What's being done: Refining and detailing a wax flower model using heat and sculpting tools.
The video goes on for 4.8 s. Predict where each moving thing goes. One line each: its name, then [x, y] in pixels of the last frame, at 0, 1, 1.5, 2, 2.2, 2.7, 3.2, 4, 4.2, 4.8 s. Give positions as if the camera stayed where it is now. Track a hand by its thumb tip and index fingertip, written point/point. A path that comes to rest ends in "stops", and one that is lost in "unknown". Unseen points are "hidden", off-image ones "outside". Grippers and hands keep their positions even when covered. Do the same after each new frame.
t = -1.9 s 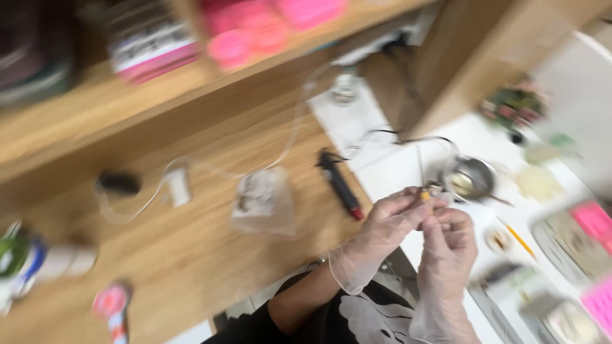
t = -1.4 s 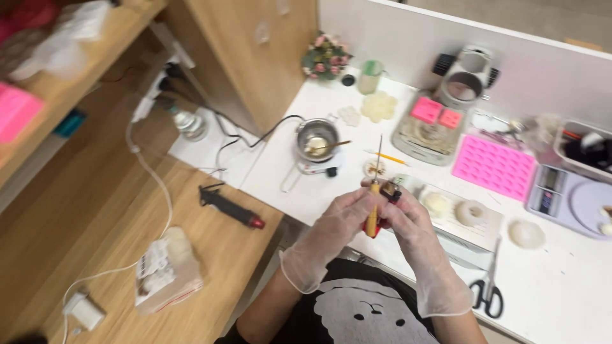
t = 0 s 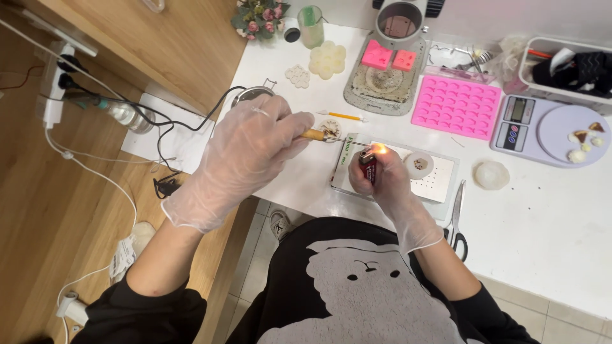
wooden-handled awl: [317, 136] [229, 252] [227, 264] [237, 250] [238, 246] [250, 236] [253, 233] [257, 233] stops
red lighter: [368, 165] [299, 232] [294, 232] [300, 226] [299, 226] [303, 221] stops
left hand: [306, 144]/[307, 121] [222, 261]/[220, 248] [222, 275]/[218, 263] [233, 260]/[226, 246] [234, 255]/[227, 242] [246, 244]/[241, 231] [250, 241]/[246, 229] [254, 242]/[248, 228] stops
right hand: [377, 146]/[367, 181] [288, 218]/[313, 237] [283, 215]/[300, 240] [289, 210]/[300, 232] [291, 207]/[304, 233] [298, 205]/[309, 232] [304, 203]/[311, 231] [300, 207]/[314, 230] [305, 206]/[314, 231] [302, 210]/[313, 231]

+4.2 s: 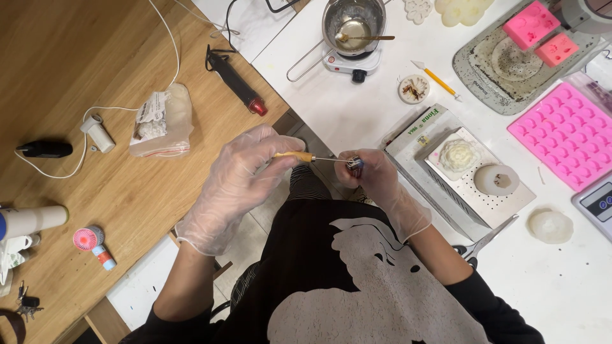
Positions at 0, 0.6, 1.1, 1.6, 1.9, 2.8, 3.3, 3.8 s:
wooden-handled awl: [305, 157] [309, 156] [311, 155] [320, 154] [325, 155] [323, 154] [317, 152] [324, 152]
left hand: [298, 162]/[300, 146] [302, 161]/[305, 146] [305, 160]/[308, 146] [311, 161]/[315, 147] stops

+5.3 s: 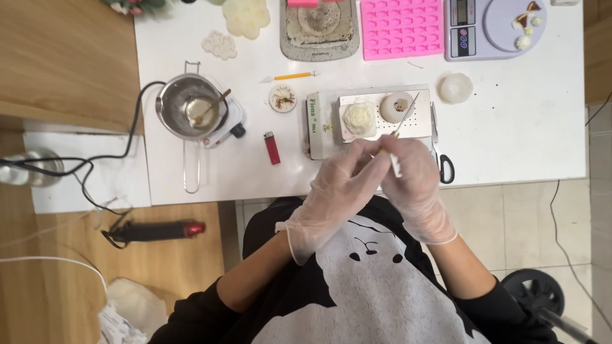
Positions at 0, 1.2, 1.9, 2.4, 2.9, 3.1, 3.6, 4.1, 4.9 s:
wooden-handled awl: [395, 137] [408, 68] [405, 68] [402, 69] [401, 71] [401, 72] [401, 77] [389, 94] [380, 103]
left hand: [385, 166]/[382, 157] [368, 148]/[348, 94] [368, 141]/[357, 100] [368, 139]/[356, 99] [370, 141]/[356, 98] [369, 144]/[357, 97] [371, 141]/[356, 98] [369, 140]/[357, 99] [374, 135]/[357, 101]
right hand: [381, 154]/[386, 139] [419, 52]/[409, 64] [413, 54]/[405, 68] [410, 55]/[403, 68] [409, 57]/[402, 69] [409, 57]/[402, 66] [393, 75]/[393, 79] [378, 98]/[379, 98] [369, 108]/[377, 103]

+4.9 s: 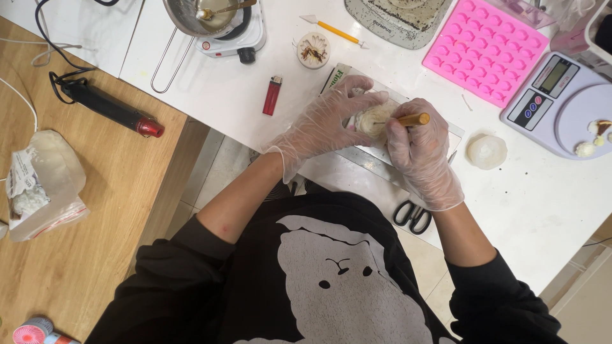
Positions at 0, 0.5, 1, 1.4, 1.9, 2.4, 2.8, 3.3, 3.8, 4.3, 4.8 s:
wooden-handled awl: [404, 120] [401, 120] [400, 122] [395, 122] [392, 123] [394, 124] [465, 125] [541, 125] [531, 130] [584, 143] [508, 89]
left hand: [377, 147]/[385, 99] [378, 146]/[384, 99] [377, 147]/[384, 100] [378, 146]/[383, 99] [379, 147]/[382, 100] [378, 147]/[383, 100] [372, 151]/[386, 101] [371, 156]/[388, 101] [372, 155]/[389, 100] [319, 135]/[305, 83] [300, 98]/[299, 88]
right hand: [390, 119]/[400, 118] [385, 119]/[399, 118] [383, 120]/[398, 116] [378, 121]/[393, 120] [374, 123]/[390, 120] [375, 124]/[394, 124] [459, 110]/[463, 118] [554, 116]/[541, 125] [545, 126]/[534, 129] outside/[592, 149] [511, 81]/[504, 89]

